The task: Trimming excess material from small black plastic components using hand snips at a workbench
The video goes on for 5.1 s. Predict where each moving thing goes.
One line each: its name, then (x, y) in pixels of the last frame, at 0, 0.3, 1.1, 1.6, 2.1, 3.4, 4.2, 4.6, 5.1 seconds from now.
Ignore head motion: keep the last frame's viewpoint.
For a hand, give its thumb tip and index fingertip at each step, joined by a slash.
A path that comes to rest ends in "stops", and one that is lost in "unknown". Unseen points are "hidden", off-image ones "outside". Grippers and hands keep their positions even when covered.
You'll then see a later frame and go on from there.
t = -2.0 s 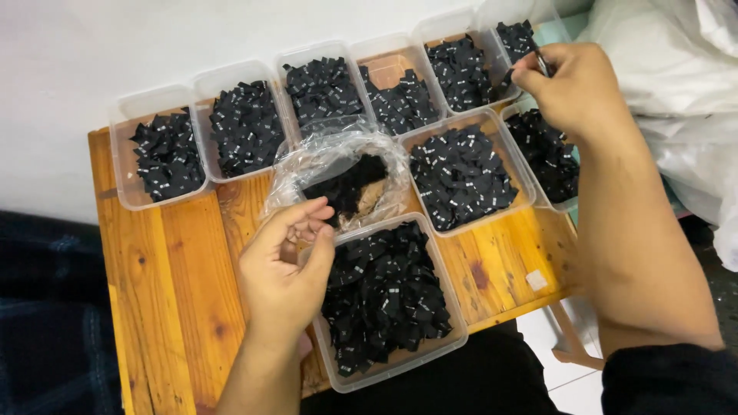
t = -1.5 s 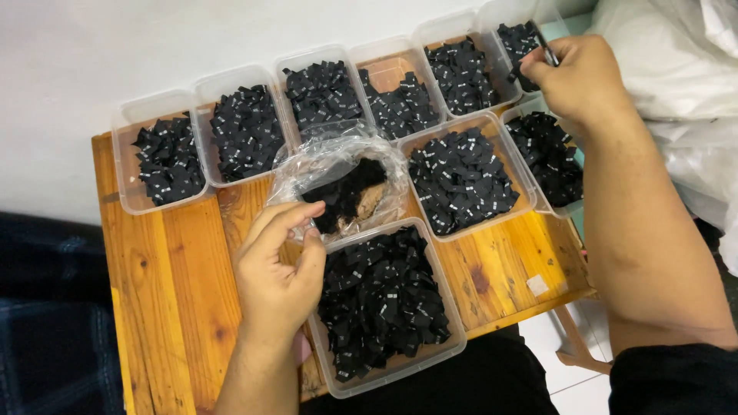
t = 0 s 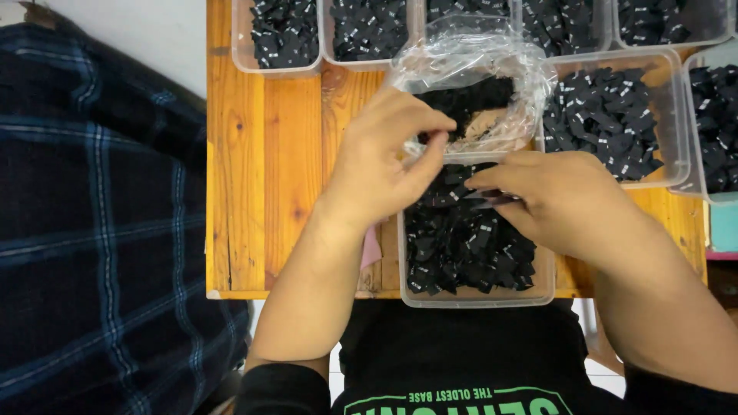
small black thread snips: (494, 199) (471, 201) (525, 132) (550, 135) (535, 124) (535, 133) (554, 122) (569, 106) (553, 120)
small black label piece: hidden hidden (461, 136) (471, 133) (459, 125) (465, 143) (482, 122) (493, 106) (487, 117)
left hand: (442, 131)/(452, 130) (423, 117)/(434, 118) (453, 138)/(454, 112) (459, 140)/(456, 123) (456, 132)/(444, 89) (462, 152)/(459, 92) (477, 126)/(481, 108) (483, 112)/(489, 99) (485, 117)/(487, 98)
right hand: (499, 206)/(473, 184) (493, 196)/(461, 184) (479, 139)/(469, 127) (490, 139)/(487, 133) (476, 123)/(474, 118) (476, 140)/(473, 130) (492, 121)/(491, 111) (506, 104)/(506, 93) (495, 115)/(494, 109)

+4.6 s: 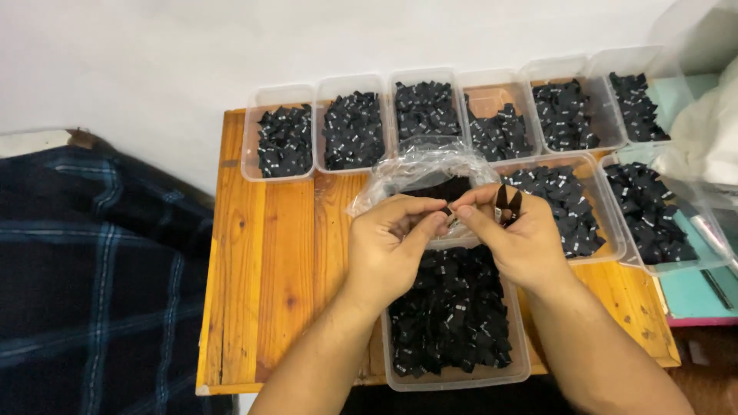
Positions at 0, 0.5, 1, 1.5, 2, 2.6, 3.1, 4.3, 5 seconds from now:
small black thread snips: (506, 207) (497, 217) (466, 214) (459, 227) (458, 231) stops
small black label piece: (449, 209) (445, 216) (434, 214) (437, 221) (438, 225) stops
left hand: (440, 214)/(443, 205) (441, 219)/(441, 205) (430, 217)/(431, 209) (433, 220)/(437, 213) (432, 225)/(436, 217) (430, 224)/(435, 217) (432, 228)/(436, 222) stops
right hand: (459, 206)/(459, 198) (453, 214)/(451, 209) (472, 215)/(451, 217) (452, 230)/(444, 224) (455, 234)/(452, 237) (455, 240)/(452, 239) stops

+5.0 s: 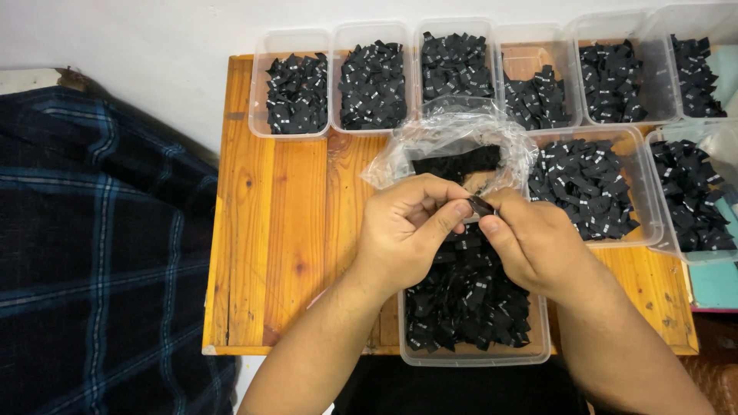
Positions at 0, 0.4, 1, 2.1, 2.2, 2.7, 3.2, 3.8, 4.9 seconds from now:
small black thread snips: (484, 207) (493, 199) (524, 206) (530, 200) (531, 200) (532, 198) (529, 194) (529, 192) (512, 196)
left hand: (464, 201)/(469, 197) (465, 199)/(469, 189) (457, 192)/(460, 178) (474, 204)/(466, 186) (476, 205)/(468, 189) (478, 208)/(479, 194) (478, 207)/(480, 191) (478, 206)/(480, 193) (461, 198)/(464, 186)
right hand: (488, 213)/(482, 218) (496, 202)/(487, 204) (483, 212)/(487, 199) (488, 205)/(491, 197) (487, 205)/(492, 199) (489, 205)/(490, 198) (489, 201)/(490, 193) (491, 200)/(488, 195) (513, 196)/(482, 190)

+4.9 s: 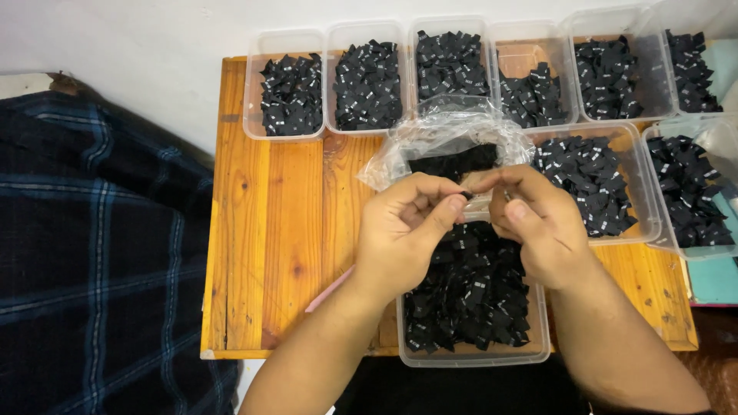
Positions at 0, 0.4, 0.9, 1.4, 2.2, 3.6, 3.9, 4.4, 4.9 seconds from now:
small black thread snips: (509, 197) (494, 201) (491, 208) (491, 209) (485, 212) (521, 200) (510, 199) (474, 203) (471, 205)
small black label piece: (466, 195) (460, 199) (461, 205) (466, 210) (463, 208) (473, 203) (460, 195) (450, 192) (454, 197)
left hand: (457, 200)/(460, 188) (452, 200)/(458, 195) (454, 203)/(462, 205) (458, 207)/(463, 208) (457, 206)/(462, 209) (470, 205)/(472, 192) (453, 198)/(457, 188) (444, 196)/(447, 192) (448, 197)/(452, 193)
right hand: (509, 197)/(478, 191) (492, 200)/(469, 190) (485, 205)/(470, 195) (481, 209)/(467, 195) (479, 216)/(466, 206) (481, 204)/(482, 198) (488, 201)/(477, 193) (483, 203)/(462, 200) (476, 208)/(457, 208)

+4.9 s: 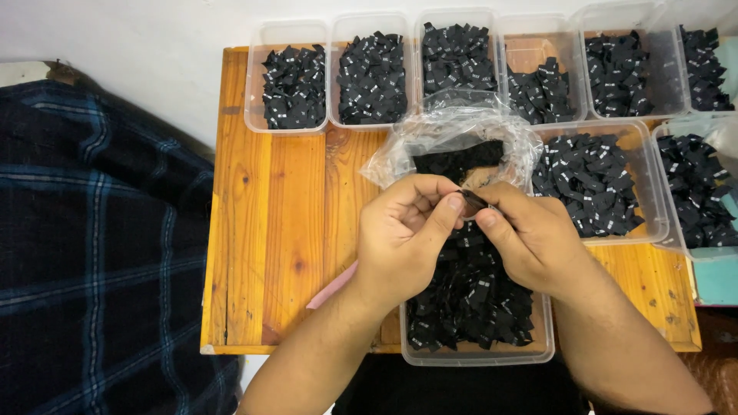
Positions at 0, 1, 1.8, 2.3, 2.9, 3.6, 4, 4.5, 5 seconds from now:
small black thread snips: (477, 203) (468, 193) (476, 198) (474, 199) (475, 201) (475, 203) (475, 202) (474, 192) (494, 178)
right hand: (483, 206)/(463, 205) (480, 195)/(463, 213) (480, 200)/(469, 210) (483, 204)/(473, 217) (481, 205)/(475, 216) (481, 204)/(472, 215) (479, 203)/(468, 212) (487, 197)/(473, 210) (504, 185)/(477, 192)

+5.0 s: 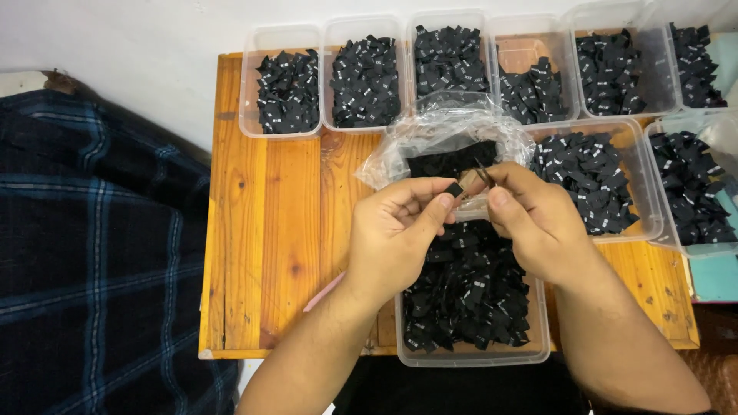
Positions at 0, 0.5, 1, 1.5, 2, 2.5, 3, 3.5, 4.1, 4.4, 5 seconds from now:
small black thread snips: (485, 178) (507, 194) (599, 185) outside (686, 211) (509, 197) (496, 197) (505, 192) (512, 197) (516, 195) (487, 202)
small black label piece: (454, 189) (456, 199) (530, 181) (700, 188) hidden hidden hidden hidden hidden hidden hidden
small black label piece: hidden hidden hidden hidden hidden hidden (449, 207) (444, 198) (437, 189) (442, 192) (448, 199)
left hand: (446, 198)/(451, 181) (435, 212)/(460, 184) (444, 195)/(455, 172) (445, 190)/(456, 182) (460, 234)/(462, 225) (442, 239)/(431, 235) (439, 207)/(441, 210) (432, 196)/(440, 191) (430, 190)/(432, 180) (442, 202)/(433, 169) (444, 205)/(434, 164)
right hand: (496, 184)/(470, 192) (473, 192)/(469, 186) (548, 179)/(551, 168) (713, 187)/(713, 192) (656, 190)/(673, 181) (503, 212)/(508, 196) (491, 210)/(481, 173) (496, 209)/(501, 171) (493, 205)/(498, 166) (481, 204)/(482, 169) (457, 217)/(461, 212)

